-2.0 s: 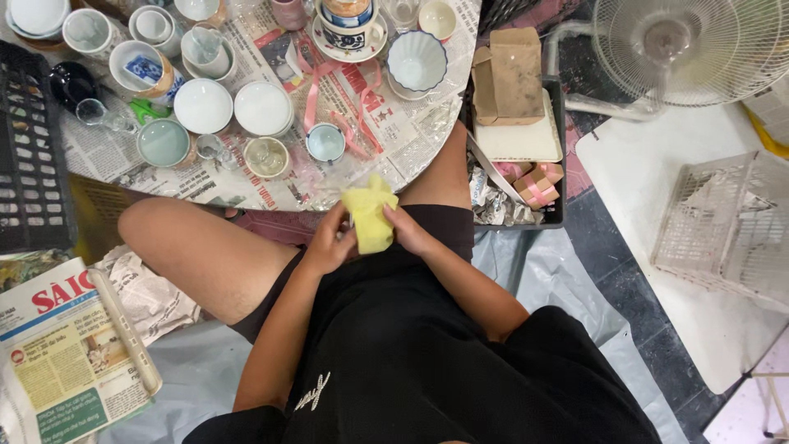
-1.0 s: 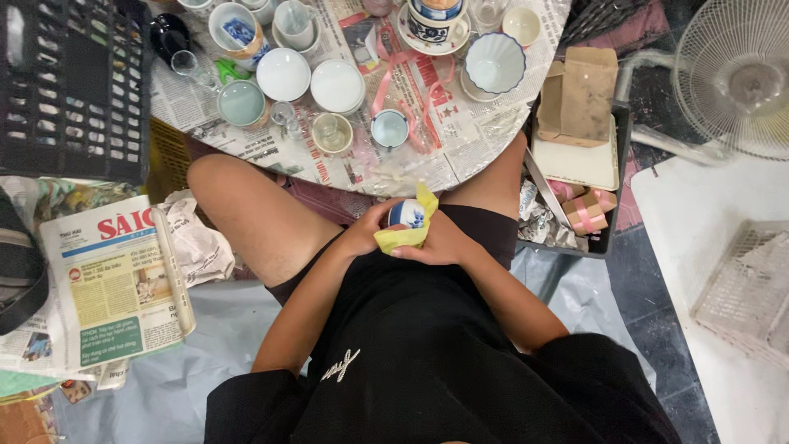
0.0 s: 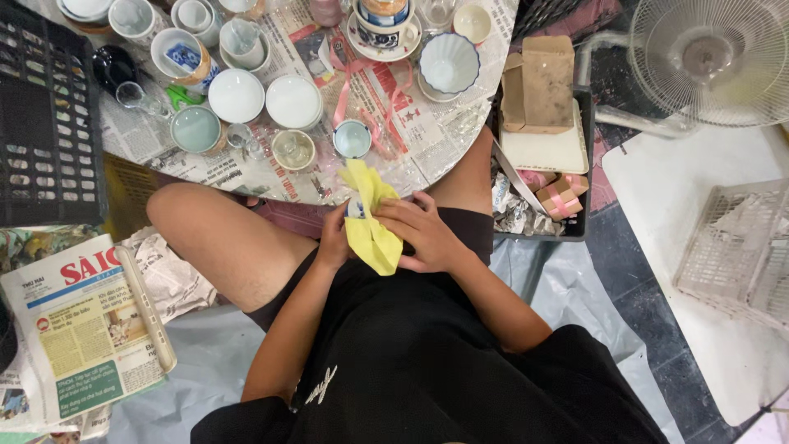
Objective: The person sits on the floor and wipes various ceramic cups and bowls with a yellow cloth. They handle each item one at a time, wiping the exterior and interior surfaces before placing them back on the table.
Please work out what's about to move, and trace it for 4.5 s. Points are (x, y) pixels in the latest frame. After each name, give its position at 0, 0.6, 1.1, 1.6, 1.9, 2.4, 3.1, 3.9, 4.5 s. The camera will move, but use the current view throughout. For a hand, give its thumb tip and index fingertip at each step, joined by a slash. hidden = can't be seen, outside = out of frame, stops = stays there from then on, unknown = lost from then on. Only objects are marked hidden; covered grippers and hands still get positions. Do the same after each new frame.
yellow cloth: (372, 222) (376, 229) (388, 216) (404, 209) (394, 230) (392, 221) (398, 218) (395, 217) (330, 254)
small blue and white ceramic cup: (356, 208) (384, 212) (382, 204) (378, 211) (384, 212) (385, 203) (386, 204) (378, 201) hidden
left hand: (362, 217)/(369, 204) (374, 226)/(380, 207) (382, 230)/(377, 192) (390, 236)/(378, 188) (373, 223)/(378, 202) (376, 208)/(386, 206) (378, 223)/(373, 186) (386, 225)/(368, 179) (382, 234)/(379, 198)
right hand: (390, 255)/(377, 219) (390, 245)/(379, 234) (400, 228)/(387, 210) (406, 220)/(396, 215) (394, 238)/(386, 226) (394, 230)/(384, 217) (395, 222)/(387, 206) (386, 233)/(397, 187) (349, 238)/(331, 207)

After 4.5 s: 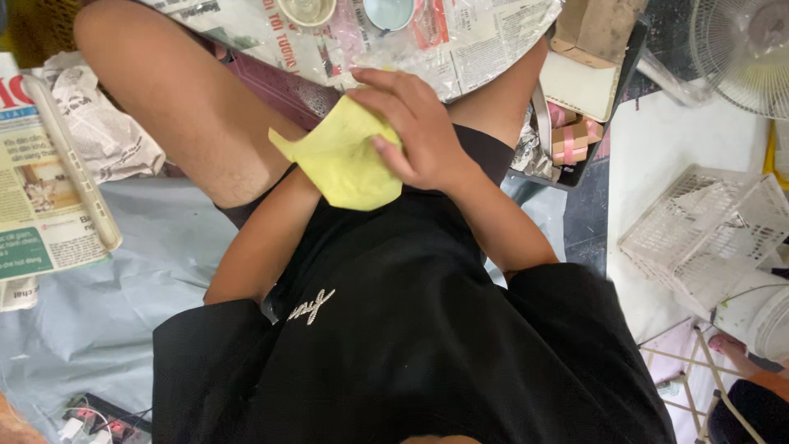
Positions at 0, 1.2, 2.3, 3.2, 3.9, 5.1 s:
yellow cloth: (345, 154) (391, 131) (418, 123) (373, 113) (382, 100) (381, 111)
small blue and white ceramic cup: hidden hidden (403, 101) hidden hidden (372, 101)
left hand: (396, 145)/(402, 98) (399, 137)/(406, 110) (410, 137)/(399, 70) (361, 99)/(371, 96) (380, 113)/(368, 112) (378, 116)/(370, 87)
right hand: (374, 140)/(360, 91) (442, 119)/(459, 84) (418, 126)/(410, 114) (398, 127)/(388, 111) (404, 116)/(391, 106) (399, 122)/(386, 117)

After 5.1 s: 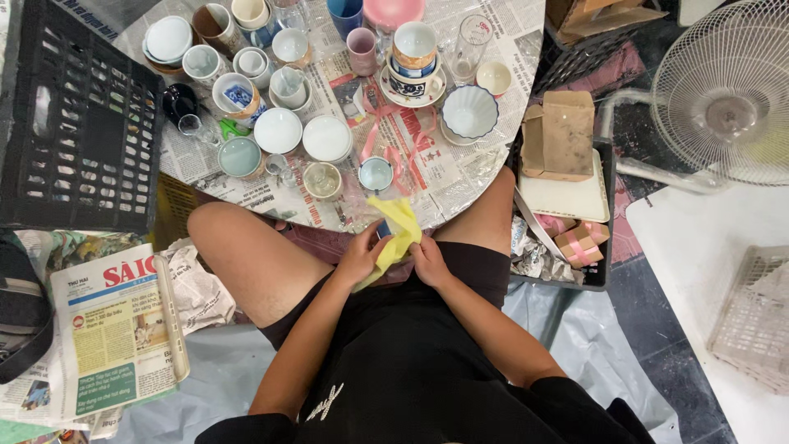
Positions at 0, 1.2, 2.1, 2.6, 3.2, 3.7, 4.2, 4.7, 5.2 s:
yellow cloth: (396, 237) (400, 245) (408, 243) (372, 202) (356, 226) (364, 239) (352, 232) (363, 253) (389, 244)
left hand: (390, 240)/(383, 221) (397, 242)/(397, 232) (398, 259)/(399, 221) (356, 195)/(385, 198) (364, 203)/(381, 188) (387, 245)/(390, 223) (380, 243)/(380, 218) (382, 254)/(385, 236) (383, 256)/(379, 224)
right hand: (411, 242)/(401, 240) (418, 243)/(409, 250) (420, 233)/(408, 241) (381, 233)/(380, 210) (369, 249)/(378, 210) (382, 245)/(367, 222) (375, 245)/(377, 198) (383, 275)/(378, 261) (402, 239)/(395, 246)

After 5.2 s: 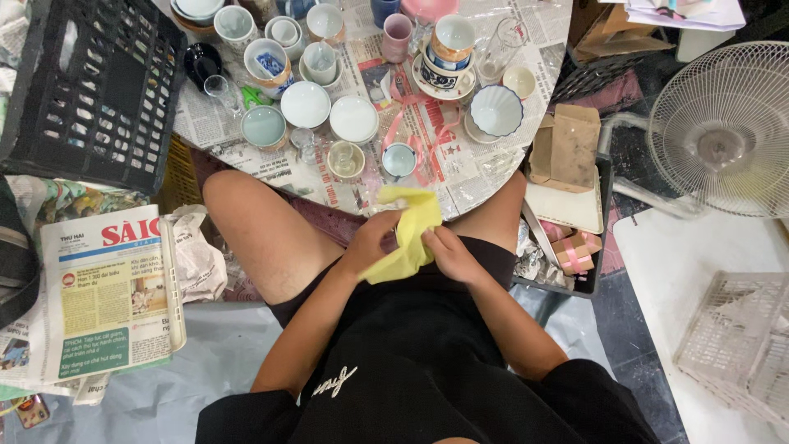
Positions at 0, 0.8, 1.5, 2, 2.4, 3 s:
yellow cloth: (408, 234) (403, 237) (412, 232) (400, 234) (386, 243) (391, 216)
left hand: (405, 244)/(404, 213) (397, 226)/(404, 207) (412, 245)/(403, 207) (406, 241)/(403, 207) (402, 248)/(401, 221) (408, 233)/(395, 198)
right hand: (423, 230)/(413, 237) (411, 252)/(402, 234) (425, 242)/(412, 235) (417, 239)/(408, 222) (408, 249)/(406, 238) (416, 214)/(402, 212)

